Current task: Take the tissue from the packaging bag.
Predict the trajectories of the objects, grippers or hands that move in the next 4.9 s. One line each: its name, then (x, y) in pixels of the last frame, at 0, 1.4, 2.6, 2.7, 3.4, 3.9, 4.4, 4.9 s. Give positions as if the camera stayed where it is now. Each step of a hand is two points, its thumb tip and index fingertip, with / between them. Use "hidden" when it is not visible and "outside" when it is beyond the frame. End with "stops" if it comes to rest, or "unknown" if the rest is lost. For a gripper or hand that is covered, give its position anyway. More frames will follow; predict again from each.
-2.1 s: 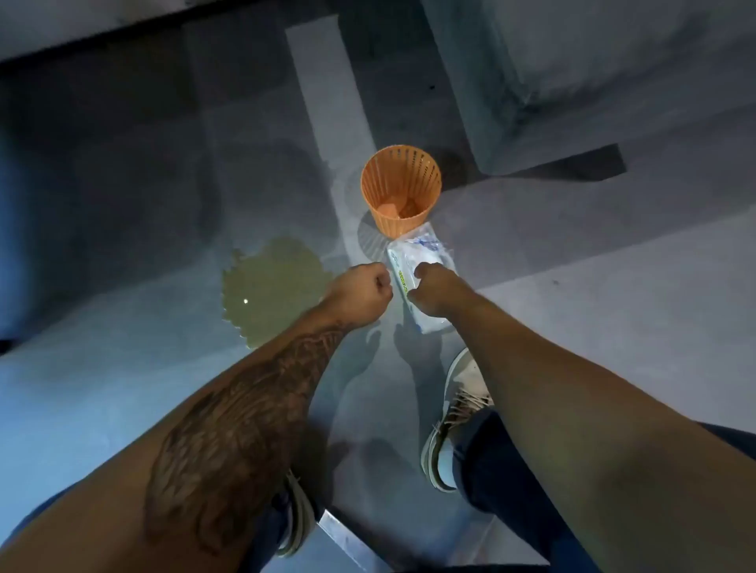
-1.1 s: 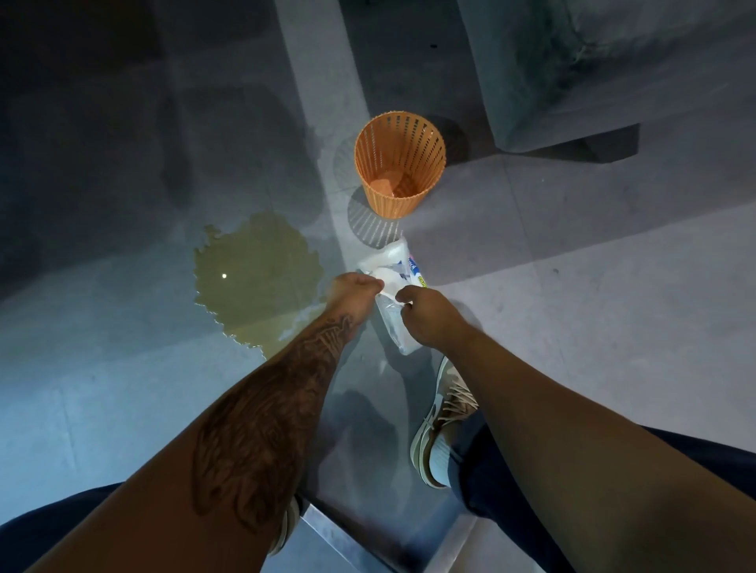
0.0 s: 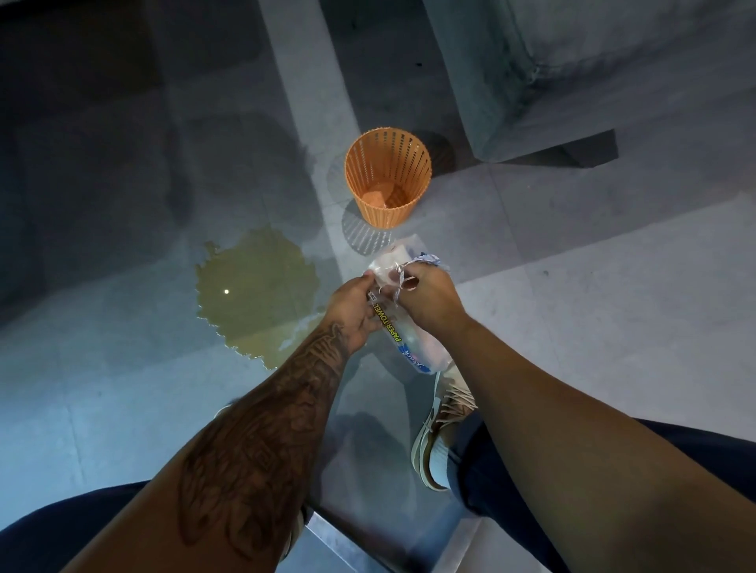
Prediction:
plastic tissue pack: (409, 317) (407, 318) (402, 300) (402, 294) (412, 280) (408, 294) stops
white tissue sheets: hidden hidden (413, 250) (423, 243) (427, 250) (427, 219) (356, 305) (318, 316)
left hand: (373, 275)/(388, 282) (373, 267)/(388, 281) (345, 276)/(359, 277) (343, 276)/(356, 278) (383, 271)/(367, 265) (359, 197)/(364, 211) (333, 283)/(340, 281) (299, 298)/(305, 294)
right hand: (386, 290)/(392, 284) (397, 290)/(395, 288) (455, 227)/(448, 223) (466, 221)/(466, 212) (442, 228)/(438, 224) (438, 167)/(437, 157) (397, 242)/(390, 248) (386, 287)/(393, 269)

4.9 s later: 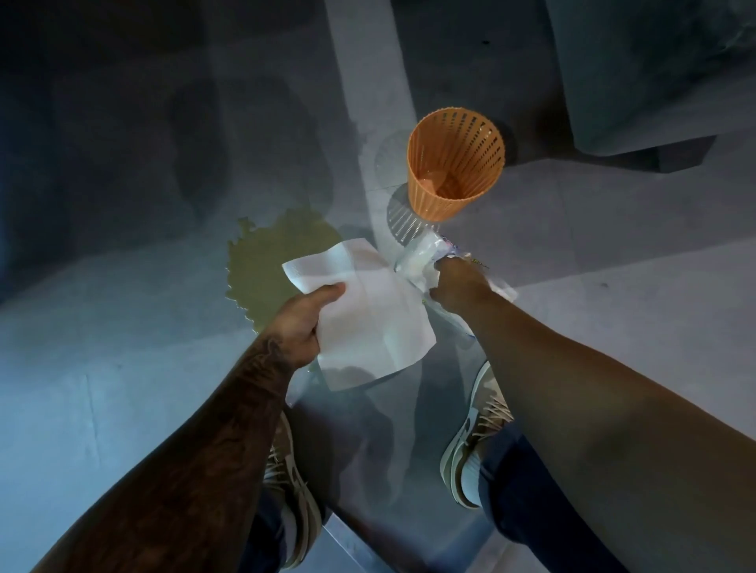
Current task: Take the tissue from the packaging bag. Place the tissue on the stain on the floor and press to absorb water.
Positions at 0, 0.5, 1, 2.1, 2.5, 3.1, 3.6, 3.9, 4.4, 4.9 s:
plastic tissue pack: (446, 278) (446, 278) (465, 276) (462, 290) (473, 287) (508, 277) (493, 285) stops
white tissue sheets: (364, 312) (368, 317) (377, 310) (387, 311) (388, 306) (399, 293) (404, 293) (364, 287) (228, 295) (101, 295)
left hand: (346, 290)/(351, 286) (350, 294)/(356, 295) (364, 289)/(369, 283) (373, 289)/(378, 282) (380, 284)/(383, 280) (390, 261)/(390, 260) (397, 259)/(390, 259) (355, 239)/(358, 245) (147, 263)/(200, 239) outside/(31, 230)
right hand: (434, 285)/(442, 266) (440, 295)/(457, 265) (467, 282)/(460, 276) (453, 287)/(465, 280) (487, 280)/(482, 265) (535, 240)/(536, 236) (580, 187)/(574, 198) (625, 61)/(619, 78) outside/(254, 49) (135, 157)/(171, 105)

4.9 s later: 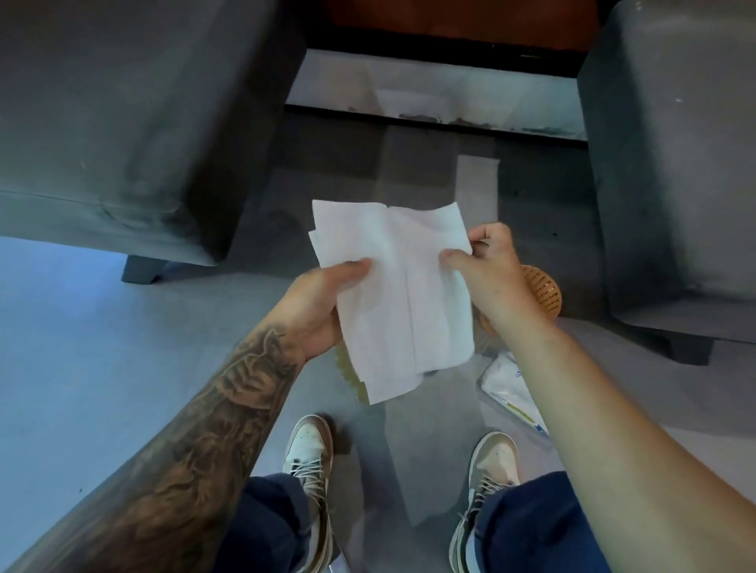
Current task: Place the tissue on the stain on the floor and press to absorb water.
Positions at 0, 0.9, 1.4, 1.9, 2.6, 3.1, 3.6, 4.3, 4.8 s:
white tissue sheets: (396, 293) (326, 291) (340, 300) (341, 326) (359, 405) (369, 345) (370, 339) stops
left hand: (371, 266)/(382, 259) (300, 265)/(306, 264) (319, 236)/(351, 277) (341, 302)/(350, 297) (330, 403)/(330, 399) (329, 346)/(335, 341) (338, 332)/(333, 329) (350, 371)/(361, 334) (354, 374)/(362, 336)
right hand: (443, 249)/(461, 237) (460, 193)/(460, 223) (324, 283)/(315, 289) (420, 275)/(414, 290) (390, 405)/(392, 394) (403, 352)/(402, 344) (402, 339)/(409, 330) (373, 367)/(371, 334) (369, 363)/(367, 332)

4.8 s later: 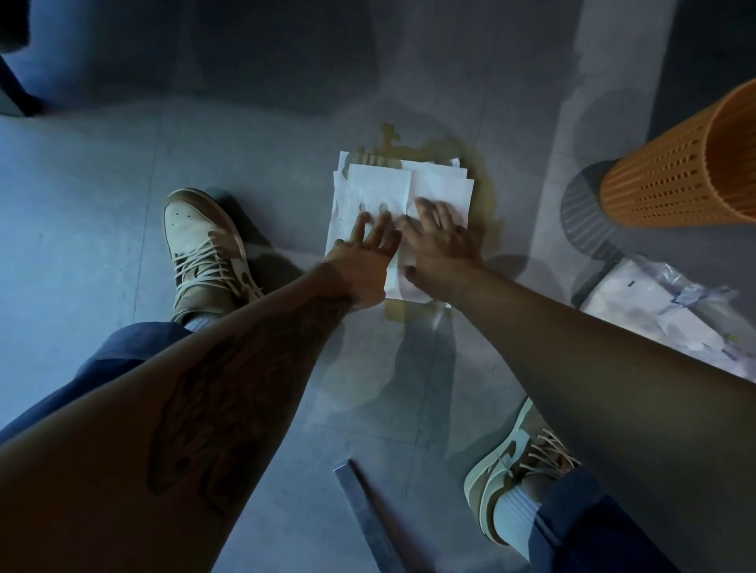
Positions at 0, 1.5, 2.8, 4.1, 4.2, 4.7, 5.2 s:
white tissue sheets: (400, 222) (398, 225) (407, 249) (412, 188) (419, 190) (415, 240) (411, 236)
left hand: (380, 281)/(394, 221) (375, 289)/(388, 242) (369, 252)/(392, 223) (398, 217)/(407, 213) (396, 219)/(404, 213) (400, 292)/(400, 253) (415, 299)/(404, 254)
right hand: (405, 264)/(402, 213) (430, 257)/(414, 228) (421, 258)/(427, 238) (437, 225)/(445, 225) (449, 230)/(454, 226) (442, 264)/(446, 242) (429, 254)/(443, 240)

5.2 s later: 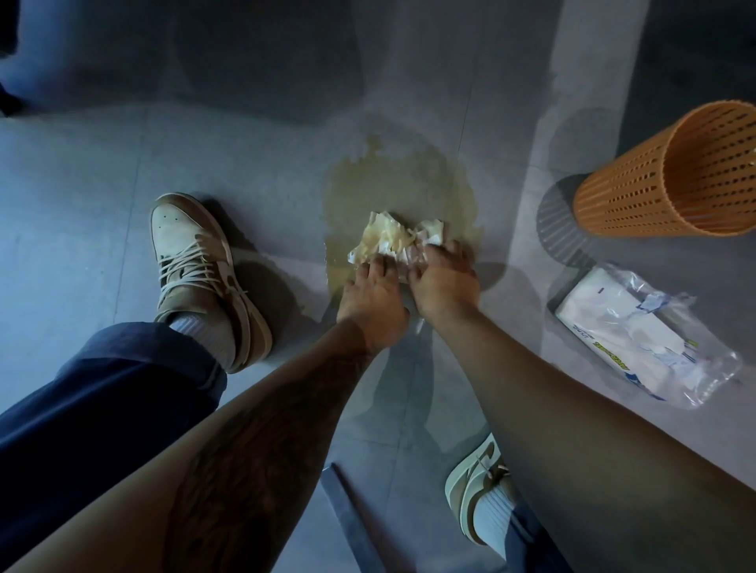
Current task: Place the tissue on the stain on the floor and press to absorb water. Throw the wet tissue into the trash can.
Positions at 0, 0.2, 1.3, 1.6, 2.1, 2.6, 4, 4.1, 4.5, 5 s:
plastic tissue pack: (646, 334) (646, 334) (646, 334) (646, 334) (646, 334) (646, 334) (622, 314) (625, 314) (632, 317) (645, 307)
white tissue sheets: (395, 242) (392, 240) (420, 205) (490, 160) outside (662, 197) stops
left hand: (398, 304)/(387, 260) (405, 293)/(396, 268) (444, 247)/(429, 226) (515, 210)/(506, 189) outside (701, 266)/(718, 272) (583, 313)/(575, 266) (577, 309)/(574, 265) (602, 335)/(587, 278) (613, 339)/(583, 280)
right hand: (411, 260)/(425, 247) (400, 257)/(414, 229) (433, 215)/(432, 224) (506, 180)/(517, 185) outside outside/(738, 276) (618, 299)/(609, 286) (636, 301)/(626, 289) outside outside

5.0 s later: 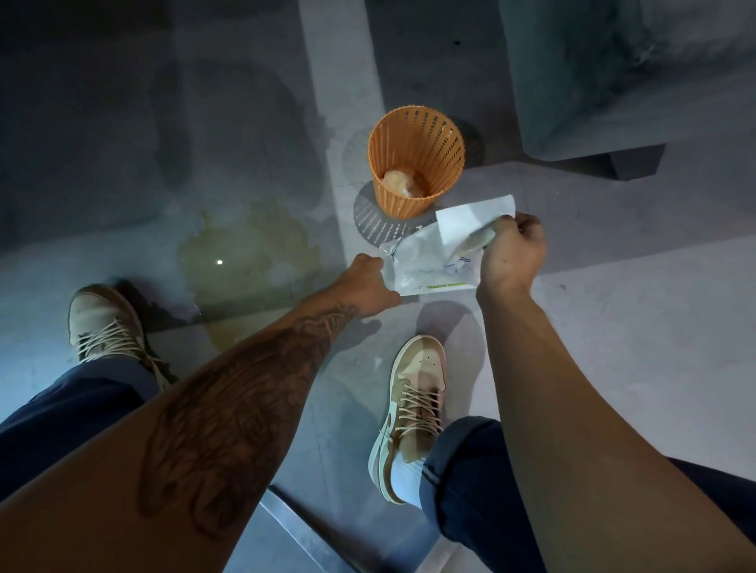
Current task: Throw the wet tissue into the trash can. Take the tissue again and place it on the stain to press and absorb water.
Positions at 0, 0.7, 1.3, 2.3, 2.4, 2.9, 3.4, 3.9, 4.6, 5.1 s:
white tissue sheets: (472, 226) (434, 194) (299, 254) (203, 285) (187, 283) (129, 285) (136, 295) (114, 290) (191, 325) (242, 385)
left hand: (402, 295)/(380, 259) (428, 212)/(419, 210) (305, 210)/(311, 211) (146, 300)/(148, 297) (127, 307)/(129, 304) (76, 266)/(130, 262) (127, 272)/(159, 277) (90, 285)/(106, 294) (147, 284)/(189, 296) (193, 381)/(211, 380)
right hand: (499, 226)/(496, 219) (475, 189)/(473, 181) (304, 215)/(302, 196) (258, 184)/(259, 198) (240, 178)/(245, 196) (154, 298)/(141, 290) (127, 301)/(147, 284) (179, 297)/(175, 286) (191, 256)/(178, 243) (279, 328)/(271, 356)

